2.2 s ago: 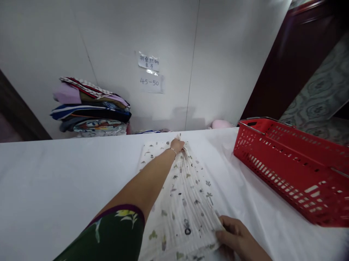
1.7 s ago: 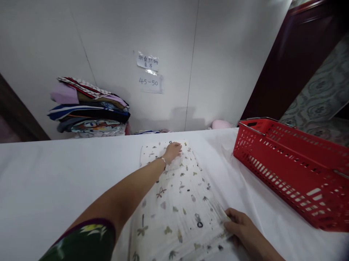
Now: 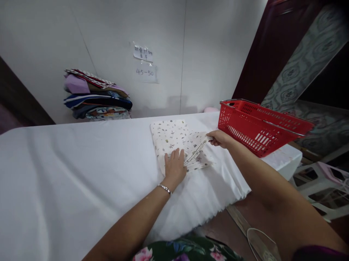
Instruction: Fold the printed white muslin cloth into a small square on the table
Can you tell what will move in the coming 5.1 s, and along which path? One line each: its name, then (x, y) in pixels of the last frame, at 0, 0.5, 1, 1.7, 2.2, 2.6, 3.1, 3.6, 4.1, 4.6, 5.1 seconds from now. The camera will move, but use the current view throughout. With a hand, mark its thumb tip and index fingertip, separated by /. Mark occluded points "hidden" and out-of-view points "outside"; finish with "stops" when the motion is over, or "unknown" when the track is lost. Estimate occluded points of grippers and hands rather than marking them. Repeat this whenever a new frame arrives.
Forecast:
printed white muslin cloth: (178, 143) (177, 147) (177, 147) (173, 148) (151, 163) (150, 165) (153, 166) (140, 154) (141, 151) (141, 155) (141, 154)
left hand: (183, 166)/(183, 150) (161, 176)/(161, 165) (158, 177)/(160, 166) (147, 175)/(158, 173) (95, 175)/(104, 168) (110, 157)/(109, 164) (116, 163)/(111, 167) (110, 141)/(108, 137) (118, 178)/(120, 168) (112, 186)/(116, 177) (129, 176)/(134, 173)
right hand: (206, 135)/(208, 138) (206, 156)/(209, 158) (205, 159)/(208, 162) (200, 165)/(202, 165) (153, 214)/(154, 219) (188, 140)/(187, 142) (182, 135)/(184, 133) (179, 144)/(184, 145) (180, 146)/(186, 147) (184, 152)/(187, 150) (157, 168)/(154, 167)

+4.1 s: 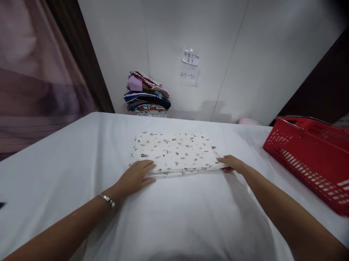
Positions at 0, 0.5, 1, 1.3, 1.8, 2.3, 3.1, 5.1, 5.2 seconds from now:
printed white muslin cloth: (176, 153) (176, 158) (177, 158) (177, 157) (176, 157) (177, 157) (171, 157) (188, 165) (187, 165)
left hand: (153, 176)/(156, 166) (148, 182)/(151, 173) (163, 178)/(167, 175) (158, 176)/(168, 171) (156, 179)/(164, 177) (158, 184)/(165, 180) (155, 181)/(164, 176) (156, 194)/(160, 190) (138, 184)/(141, 181)
right hand: (216, 158)/(221, 162) (220, 167)/(222, 166) (189, 178)/(185, 174) (192, 177)/(183, 173) (192, 179)/(185, 176) (191, 179)/(185, 177) (226, 171)/(227, 170) (228, 174)/(227, 167) (209, 177)/(207, 173)

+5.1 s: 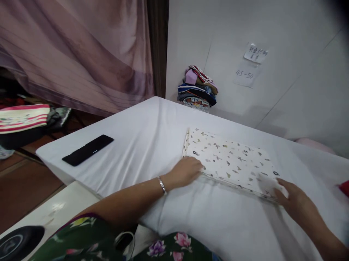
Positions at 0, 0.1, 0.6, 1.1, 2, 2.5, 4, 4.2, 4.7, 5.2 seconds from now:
printed white muslin cloth: (229, 161) (231, 160) (231, 162) (231, 164) (228, 161) (224, 157) (224, 157) (225, 156) (226, 156) (222, 156)
left hand: (199, 172)/(201, 171) (187, 158)/(188, 157) (181, 167)/(179, 171) (178, 168)/(178, 172) (177, 145)/(179, 147) (186, 133)/(188, 133) (189, 130)/(194, 130) (190, 132)/(193, 132) (189, 131)/(191, 131) (186, 131)/(189, 131)
right hand: (274, 189)/(274, 183) (252, 182)/(249, 177) (188, 171)/(187, 166) (187, 168)/(184, 167) (193, 167)/(190, 166) (188, 173)/(181, 166) (188, 173)/(182, 164) (188, 173)/(182, 165) (189, 173)/(182, 167) unknown

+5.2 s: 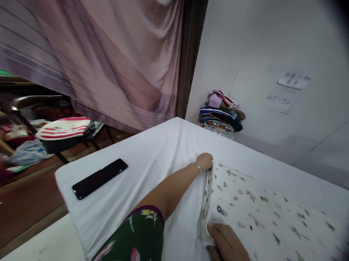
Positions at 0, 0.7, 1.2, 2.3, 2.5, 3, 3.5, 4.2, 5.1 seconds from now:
printed white muslin cloth: (264, 216) (277, 229) (282, 238) (282, 241) (280, 236) (268, 227) (264, 223) (268, 225) (243, 211)
left hand: (210, 163)/(212, 163) (208, 162)/(208, 162) (212, 173)/(208, 173) (216, 167)/(210, 169) (214, 167)/(209, 169) (219, 163)/(211, 167) (217, 161)/(211, 160) (229, 195)/(225, 179) (226, 194)/(222, 178)

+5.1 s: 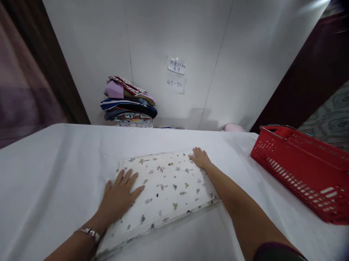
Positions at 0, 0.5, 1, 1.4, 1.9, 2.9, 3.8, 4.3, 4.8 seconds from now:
printed white muslin cloth: (162, 188) (166, 188) (166, 182) (168, 181) (171, 181) (174, 183) (170, 181) (173, 178) (168, 179)
left hand: (141, 187)/(137, 175) (143, 168)/(142, 164) (148, 153)/(144, 153) (147, 163)/(147, 155) (113, 199)/(117, 193) (115, 194)/(118, 186) unknown
right hand: (189, 156)/(192, 149) (188, 152)/(187, 148) (182, 152)/(185, 150) (184, 151)/(186, 146) (165, 174)/(163, 170) (116, 186)/(124, 182) (122, 189)/(119, 182) (118, 192)/(115, 186) (119, 192)/(116, 185)

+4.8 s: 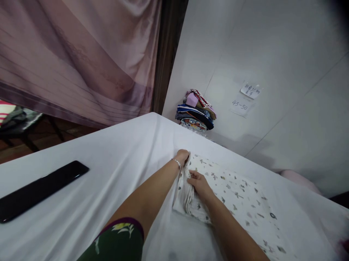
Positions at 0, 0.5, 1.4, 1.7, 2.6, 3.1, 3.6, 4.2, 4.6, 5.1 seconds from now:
printed white muslin cloth: (232, 197) (231, 197) (229, 199) (228, 201) (218, 191) (222, 192) (221, 190) (221, 191) stops
right hand: (187, 180)/(185, 173) (186, 180)/(180, 173) (179, 201)/(177, 187) (178, 228)/(175, 204) (260, 259)/(255, 236) (298, 250)/outside (290, 246)/(294, 254) (288, 243)/(282, 235) (270, 242)/(262, 238) (272, 243)/(263, 239)

